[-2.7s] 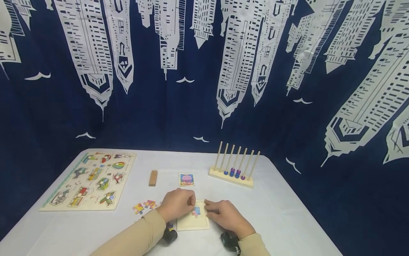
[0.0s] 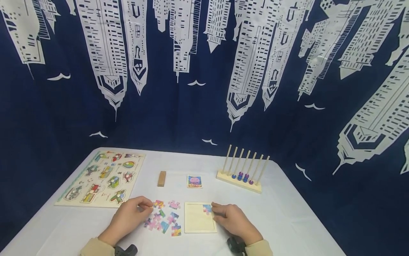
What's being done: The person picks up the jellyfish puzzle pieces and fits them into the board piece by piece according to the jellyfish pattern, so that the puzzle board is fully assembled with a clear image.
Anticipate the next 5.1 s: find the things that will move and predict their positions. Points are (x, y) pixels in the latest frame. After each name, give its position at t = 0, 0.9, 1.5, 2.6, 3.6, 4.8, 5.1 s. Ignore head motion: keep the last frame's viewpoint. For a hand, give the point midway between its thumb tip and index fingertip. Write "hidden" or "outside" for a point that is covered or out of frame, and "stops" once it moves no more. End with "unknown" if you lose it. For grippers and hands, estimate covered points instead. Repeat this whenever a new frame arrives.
pink puzzle piece with jellyfish eyes: (174, 205) (174, 205) (175, 205) (174, 204) (180, 210) (201, 210) (202, 209)
left hand: (157, 209) (180, 205) (180, 204) (181, 203) (183, 206) (204, 206) (203, 206)

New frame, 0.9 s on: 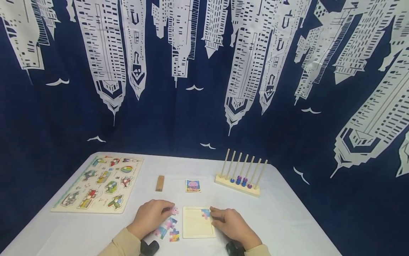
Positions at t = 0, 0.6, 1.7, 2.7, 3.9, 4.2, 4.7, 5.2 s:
pink puzzle piece with jellyfish eyes: (174, 210) (173, 210) (172, 209) (178, 215) (199, 215) stops
left hand: (178, 210) (178, 209) (179, 208) (181, 211) (202, 211) stops

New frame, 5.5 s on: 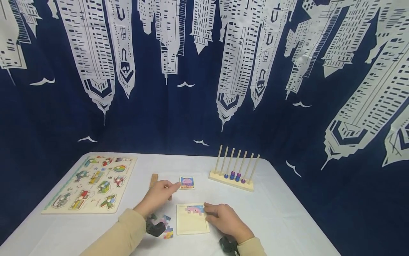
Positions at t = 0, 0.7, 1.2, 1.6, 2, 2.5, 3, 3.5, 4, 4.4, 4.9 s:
left hand: (182, 189) (138, 196) (141, 201) (140, 203) (141, 202) (144, 205) (159, 222) (160, 226) stops

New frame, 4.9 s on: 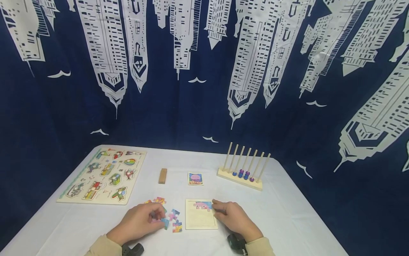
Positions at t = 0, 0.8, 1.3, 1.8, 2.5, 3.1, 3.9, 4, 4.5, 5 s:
light blue corner puzzle piece: (164, 223) (163, 214) (177, 206) (192, 206) stops
left hand: (168, 222) (171, 210) (182, 205) (197, 201) (197, 203) (196, 200) (157, 197) stops

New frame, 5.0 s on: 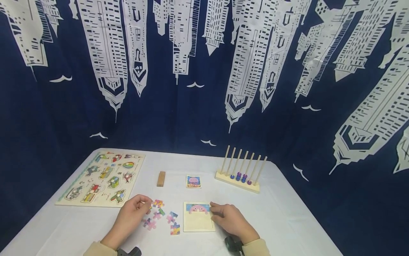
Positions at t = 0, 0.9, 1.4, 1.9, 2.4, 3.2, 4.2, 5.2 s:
blue and purple edge puzzle piece: (172, 217) (172, 217) (172, 217) (173, 218) (173, 217) (173, 212) (207, 214) (207, 216)
left hand: (155, 202) (161, 209) (173, 215) (174, 218) (176, 217) (179, 213) (211, 217) (213, 220)

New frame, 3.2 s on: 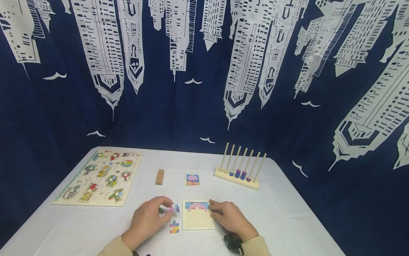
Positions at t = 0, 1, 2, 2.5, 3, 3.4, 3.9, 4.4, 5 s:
blue and purple edge puzzle piece: (172, 210) (206, 211) stops
left hand: (179, 211) (210, 214) (212, 217) (211, 215) (159, 188) (155, 202) (155, 207) (155, 213) (153, 211)

